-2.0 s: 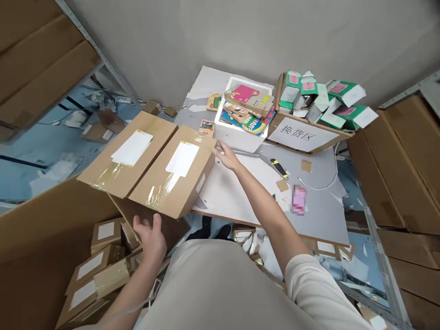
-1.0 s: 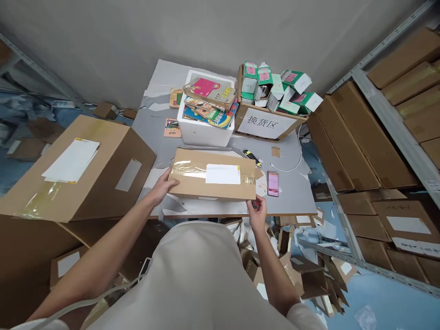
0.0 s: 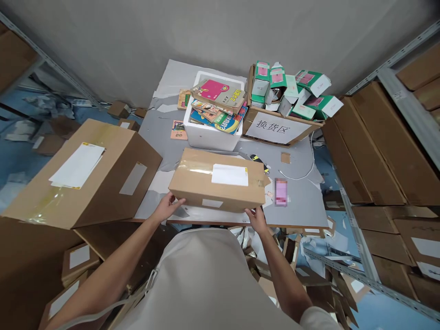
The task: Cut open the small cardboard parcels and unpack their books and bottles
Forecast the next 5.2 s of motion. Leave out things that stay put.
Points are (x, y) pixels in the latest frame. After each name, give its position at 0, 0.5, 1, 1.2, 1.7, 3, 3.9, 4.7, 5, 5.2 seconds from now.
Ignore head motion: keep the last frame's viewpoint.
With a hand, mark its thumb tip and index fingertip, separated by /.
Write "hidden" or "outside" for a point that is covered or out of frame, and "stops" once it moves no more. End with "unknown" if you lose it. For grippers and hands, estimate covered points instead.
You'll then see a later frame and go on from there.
small taped cardboard parcel: (218, 181) (213, 187) (213, 187) (213, 187) (215, 187) (213, 176) (215, 179) (219, 184) (221, 194) (220, 188)
left hand: (185, 198)/(184, 191) (183, 183)/(183, 187) (177, 214)/(176, 199) (181, 216)/(180, 206) (175, 200)/(172, 193) (183, 198)/(182, 196) (184, 177)/(184, 178) (181, 205)/(179, 197) (174, 194)/(172, 190) (175, 181)/(174, 181)
right hand: (247, 208)/(247, 203) (249, 193)/(245, 192) (245, 218)/(249, 203) (240, 218)/(244, 204) (253, 204)/(251, 201) (244, 202)/(244, 196) (249, 186)/(245, 188) (249, 212)/(249, 203) (261, 202)/(260, 198) (264, 187)/(262, 195)

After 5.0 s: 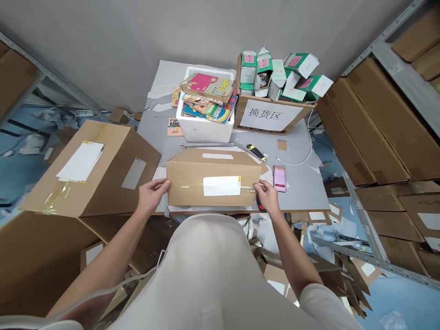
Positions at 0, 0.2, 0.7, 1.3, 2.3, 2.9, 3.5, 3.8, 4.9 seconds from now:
small taped cardboard parcel: (214, 178) (212, 171) (213, 168) stops
red and black utility knife: (260, 203) (260, 203) (259, 193) (190, 162) (292, 164) (271, 176) (270, 178) (271, 174) (270, 190)
left hand: (170, 182)/(169, 180) (170, 170)/(170, 172) (178, 173)/(167, 163) (188, 183)/(190, 174) (192, 183)/(190, 171) (210, 186)/(204, 152) (209, 187)/(204, 153) (210, 188)/(205, 153) (195, 156)/(191, 141)
right hand: (255, 184)/(255, 182) (256, 170)/(256, 178) (259, 200)/(263, 192) (206, 162)/(185, 157) (294, 169)/(284, 159) (271, 182)/(269, 170) (271, 181)/(270, 169) (271, 177)/(269, 164) (272, 193)/(271, 191)

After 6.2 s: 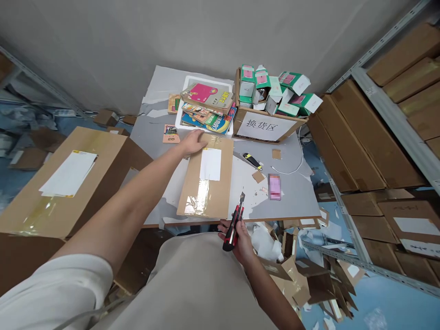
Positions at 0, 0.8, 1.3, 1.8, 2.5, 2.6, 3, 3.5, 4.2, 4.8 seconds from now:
small taped cardboard parcel: (207, 176) (197, 168) (196, 166) (194, 167) (195, 166) (196, 169) (203, 190) (205, 191) (205, 185) (204, 177)
red and black utility knife: (234, 225) (249, 167) (254, 182) (258, 181) (251, 185) (242, 186) (254, 180) (254, 196) (252, 206) (252, 166)
left hand: (206, 142)/(204, 131) (177, 181)/(157, 164) (204, 188)/(192, 159) (205, 190)/(192, 161) (186, 189)/(157, 163) unknown
right hand: (238, 221)/(233, 217) (248, 167)/(246, 163) (252, 179)/(251, 166) (255, 182)/(249, 170) (244, 188)/(248, 180) (235, 188)/(241, 182) (244, 181)/(251, 181) (246, 197)/(251, 194) (243, 208)/(250, 204) (245, 169)/(251, 170)

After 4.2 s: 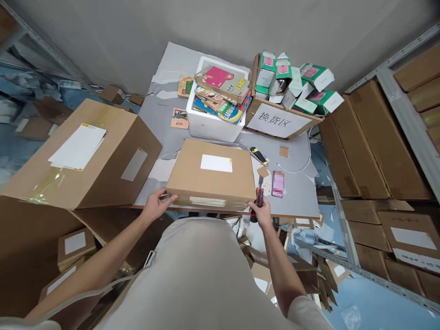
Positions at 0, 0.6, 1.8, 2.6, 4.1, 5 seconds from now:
small taped cardboard parcel: (212, 174) (213, 166) (212, 166) (215, 165) (217, 166) (204, 163)
red and black utility knife: (257, 201) (262, 161) (231, 161) (290, 186) (293, 210) (238, 160)
left hand: (178, 195)/(176, 191) (191, 179)/(188, 169) (188, 176)/(189, 169) (195, 175)/(191, 167) (222, 190)/(215, 158) (186, 191)/(182, 192)
right hand: (248, 201)/(254, 198) (254, 163)/(260, 164) (241, 163)/(221, 163) (296, 194)/(287, 179) (293, 210)/(288, 197) (237, 163)/(237, 160)

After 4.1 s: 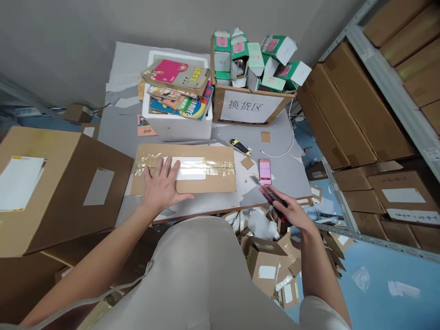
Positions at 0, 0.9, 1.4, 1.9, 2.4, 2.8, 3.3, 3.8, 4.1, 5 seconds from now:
small taped cardboard parcel: (184, 170) (167, 170) (176, 168) (165, 173) (163, 174) (165, 174) (162, 174) (163, 173) (163, 170) (160, 175)
red and black utility knife: (272, 199) (204, 159) (212, 218) (224, 174) (235, 180) (234, 182) (233, 185) (241, 182) (239, 195) (233, 184)
left hand: (195, 194)/(180, 162) (151, 206)/(151, 207) (153, 141)/(139, 124) (133, 177)/(109, 169) (165, 194)/(153, 165) (170, 201)/(153, 166) (172, 202)/(153, 167) (173, 200)/(153, 167) (174, 195)/(153, 163) (173, 201)/(150, 167)
right hand: (271, 200)/(266, 186) (204, 163)/(206, 158) (212, 216)/(215, 205) (222, 175)/(226, 167) (231, 179)/(236, 162) (232, 182)/(233, 164) (231, 186)/(232, 167) (237, 183)/(231, 166) (235, 195)/(230, 177) (231, 185)/(230, 166)

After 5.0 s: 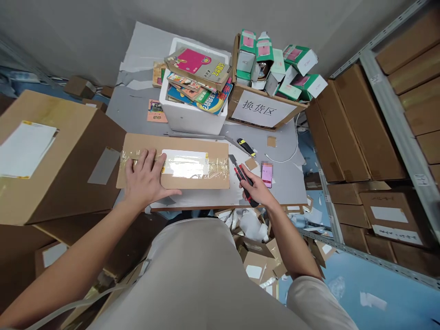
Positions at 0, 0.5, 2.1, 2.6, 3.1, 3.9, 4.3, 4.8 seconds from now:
small taped cardboard parcel: (174, 162) (174, 160) (179, 159) (178, 159) (177, 159) (180, 153) (171, 155) (174, 166)
red and black utility knife: (243, 182) (246, 180) (228, 186) (237, 186) (237, 193) (237, 193) hidden hidden
left hand: (182, 190)/(165, 153) (184, 187)/(166, 152) (145, 181)/(138, 171) (135, 172)/(117, 158) (170, 184)/(168, 166) (150, 163)/(152, 146) (132, 131)/(144, 128) (158, 179)/(166, 172)
right hand: (241, 182)/(241, 164) (243, 184)/(239, 165) (221, 183)/(227, 180) (236, 183)/(237, 183) (223, 156)/(233, 139) (201, 140)/(207, 128) (207, 192)/(200, 188) (191, 186)/(189, 183)

